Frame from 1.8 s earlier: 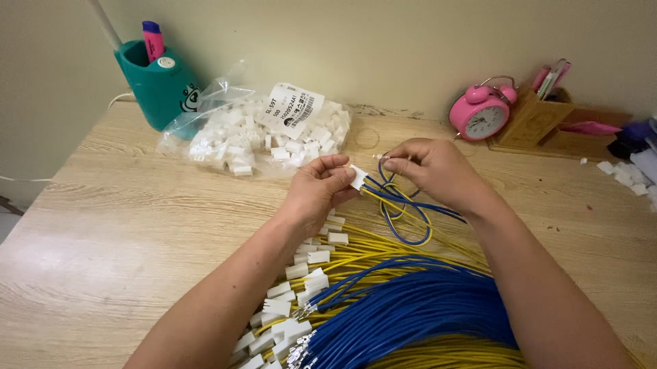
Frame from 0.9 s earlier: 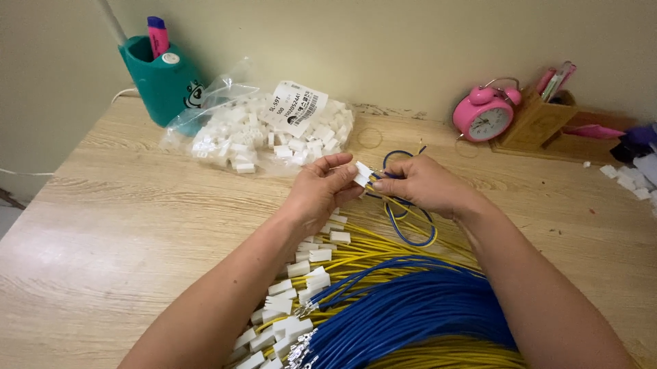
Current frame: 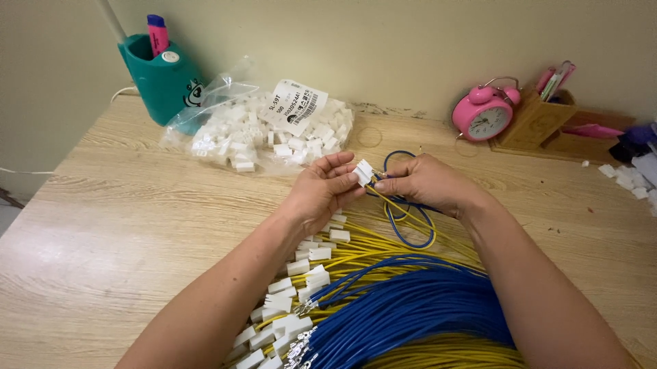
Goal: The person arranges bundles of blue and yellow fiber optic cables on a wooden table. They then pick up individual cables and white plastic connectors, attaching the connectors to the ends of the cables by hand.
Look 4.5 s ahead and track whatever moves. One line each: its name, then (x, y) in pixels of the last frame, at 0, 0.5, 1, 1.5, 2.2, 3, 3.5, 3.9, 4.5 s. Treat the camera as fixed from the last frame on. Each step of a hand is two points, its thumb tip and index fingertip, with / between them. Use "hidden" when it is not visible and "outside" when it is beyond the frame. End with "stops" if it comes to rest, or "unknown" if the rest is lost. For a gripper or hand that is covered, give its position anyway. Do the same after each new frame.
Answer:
left hand: (356, 176)/(351, 157) (356, 176)/(352, 159) (356, 175)/(354, 160) (361, 173)/(361, 165) (359, 170)/(353, 160) (358, 170)/(351, 160) (357, 170)/(351, 160) (360, 173)/(354, 163) (367, 187)/(356, 163)

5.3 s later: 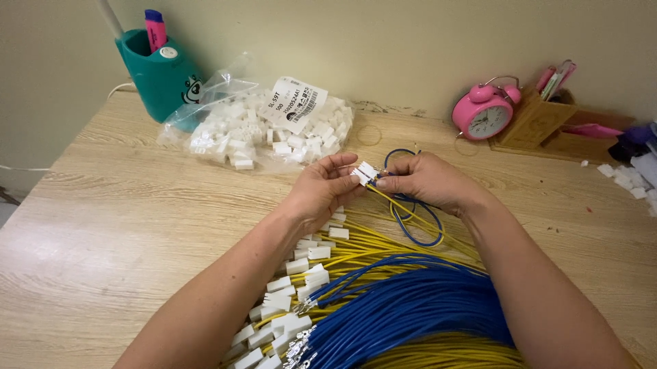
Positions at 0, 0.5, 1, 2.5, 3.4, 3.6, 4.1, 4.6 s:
knotted blue and yellow cable with white connector: (410, 210) (409, 210) (416, 149) (452, 152) stops
yellow cable with white connector: hidden hidden hidden (367, 231) (368, 171) (369, 172) (367, 177) (380, 179)
blue cable with metal terminal: hidden hidden hidden (368, 181) (376, 169) (374, 171) (374, 180) (384, 166)
left hand: (361, 179)/(356, 159) (358, 179)/(355, 159) (356, 179)/(354, 160) (340, 214)/(341, 210) (347, 167)/(354, 157) stops
right hand: (376, 186)/(382, 187) (379, 181)/(377, 183) (404, 162)/(404, 164) (373, 179)/(369, 180) (380, 171)/(379, 170) (377, 177)/(377, 176) (376, 180)/(375, 179) (389, 164)/(390, 177)

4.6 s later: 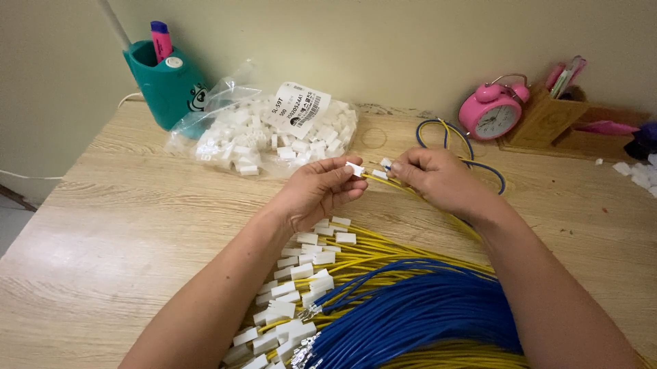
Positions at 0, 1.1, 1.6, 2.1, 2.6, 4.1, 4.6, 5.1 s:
yellow cable with white connector: (385, 181) (380, 182) (376, 180) (378, 180) (375, 179) (374, 176) (381, 174) (420, 175)
blue cable with metal terminal: (389, 168) (384, 174) (384, 178) (389, 175) (387, 177) (378, 172) (382, 169) (418, 168)
left hand: (352, 170)/(360, 163) (354, 173)/(363, 166) (352, 173)/(359, 165) (351, 173)/(359, 166) (352, 173)/(362, 166) (360, 174)/(365, 168) (364, 173)/(367, 163) (336, 168)/(338, 154)
right hand: (393, 166)/(395, 179) (391, 179)/(393, 184) (388, 179)/(391, 182) (391, 179)/(395, 177) (389, 178)/(392, 177) (385, 174)/(385, 175) (389, 170)/(391, 172) (425, 166)/(426, 165)

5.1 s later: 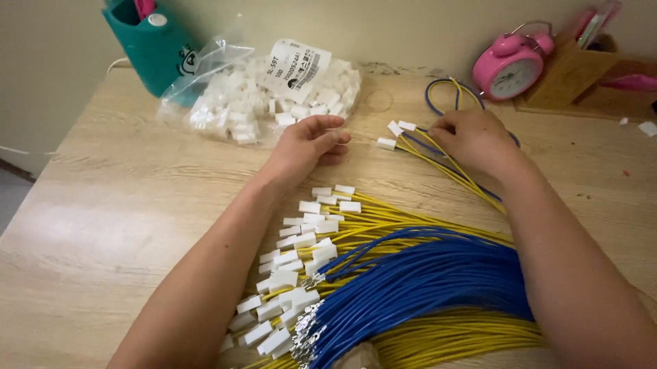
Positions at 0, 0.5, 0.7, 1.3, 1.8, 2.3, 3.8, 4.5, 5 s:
yellow cable with white connector: (428, 141) (415, 149) (415, 149) (415, 149) (415, 149) (415, 149) (415, 149) hidden hidden
blue cable with metal terminal: (426, 133) (485, 172) (485, 172) (485, 172) (485, 172) (485, 172) (485, 172) hidden hidden
yellow cable with white connector: hidden hidden hidden (401, 155) (394, 161) (393, 183) (391, 170) (401, 171) (399, 168)
yellow cable with white connector: hidden hidden hidden (381, 142) (367, 152) (382, 178) (368, 174) (393, 188) (393, 188)
yellow cable with white connector: hidden hidden hidden (392, 162) (404, 179) (388, 192) (370, 186) (391, 192) (391, 191)
blue cable with metal terminal: hidden hidden hidden hidden hidden hidden (350, 258) (416, 162) (399, 156)
blue cable with metal terminal: hidden hidden hidden hidden hidden hidden (345, 235) (406, 127) (418, 144)
blue cable with metal terminal: hidden hidden hidden hidden hidden hidden (347, 240) (408, 131) (422, 146)
left hand: (338, 135)/(341, 120) (339, 139)/(343, 124) (339, 139)/(344, 125) (346, 118)/(355, 112) (369, 156)/(361, 124) (366, 135)/(366, 139) (371, 145)/(365, 150) (367, 153)/(371, 145) (367, 152)/(373, 144)
right hand: (434, 131)/(435, 130) (369, 211)/(379, 202) (368, 215)/(380, 210) (385, 158)/(394, 159) (378, 165)/(384, 165) (377, 162)/(385, 160) (354, 242)/(362, 233) (408, 137)/(412, 139) (400, 163)/(407, 159)

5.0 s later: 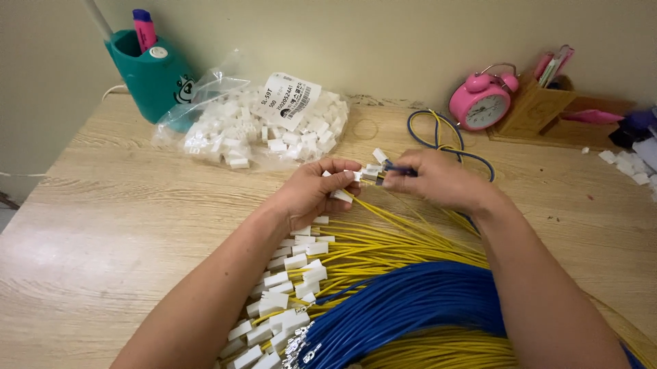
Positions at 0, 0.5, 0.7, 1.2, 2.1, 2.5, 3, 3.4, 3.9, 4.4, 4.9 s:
yellow cable with white connector: (383, 192) (386, 193) (385, 193) (382, 189) (372, 185) (370, 189) (389, 182) (388, 168) hidden hidden hidden
yellow cable with white connector: (378, 210) (378, 209) (378, 208) (379, 208) (381, 213) (380, 215) (378, 213) (377, 207) (356, 184) (385, 185) (385, 193)
blue cable with metal terminal: (383, 180) (388, 171) (389, 172) (385, 180) (373, 181) (369, 185) (382, 176) (390, 165) hidden hidden hidden
blue cable with metal terminal: (400, 169) (396, 161) (396, 163) (394, 166) (382, 173) (374, 174) (397, 146) (400, 164) (371, 190) (380, 170) (375, 168)
blue cable with metal terminal: (404, 171) (406, 153) (404, 154) (402, 158) (389, 165) (381, 168) (409, 146) (404, 167) (385, 182) (406, 167) (400, 162)
left hand: (353, 176)/(358, 169) (352, 177)/(358, 170) (351, 177)/(357, 169) (351, 179)/(357, 171) (357, 182)/(360, 177) (358, 186)/(361, 180) (355, 175)/(356, 172) (347, 166)/(349, 160) (350, 170)/(355, 160) (336, 147)/(354, 163) (349, 161)/(354, 172)
right hand: (384, 187)/(390, 184) (385, 175)/(398, 174) (387, 180)/(396, 177) (389, 184)/(392, 177) (381, 187)/(388, 181) (375, 185)/(381, 181) (385, 159)/(388, 171) (389, 172)/(394, 179) (363, 202)/(370, 192) (382, 183)/(387, 189) (376, 174)/(377, 172)

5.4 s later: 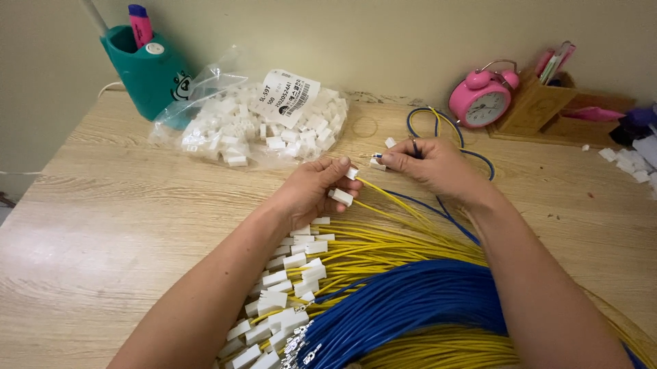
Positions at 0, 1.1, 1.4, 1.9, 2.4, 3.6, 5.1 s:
yellow cable with white connector: (385, 193) (381, 188) (366, 179) (363, 187) (364, 188) (363, 175) (374, 162)
yellow cable with white connector: (382, 211) (381, 214) (379, 212) (379, 216) (378, 217) (379, 212) (388, 194)
blue cable with metal terminal: (381, 157) (377, 173) (374, 174) (365, 178) (362, 179) (365, 171) (375, 159)
blue cable with metal terminal: (416, 150) (398, 169) (390, 175) (379, 180) (376, 179) (367, 184) (381, 166)
right hand: (384, 158)/(384, 162) (379, 178)/(384, 175) (375, 179)/(381, 178) (370, 183)/(373, 183) (365, 178)/(369, 183) (371, 187)/(378, 192) (382, 162)/(381, 179)

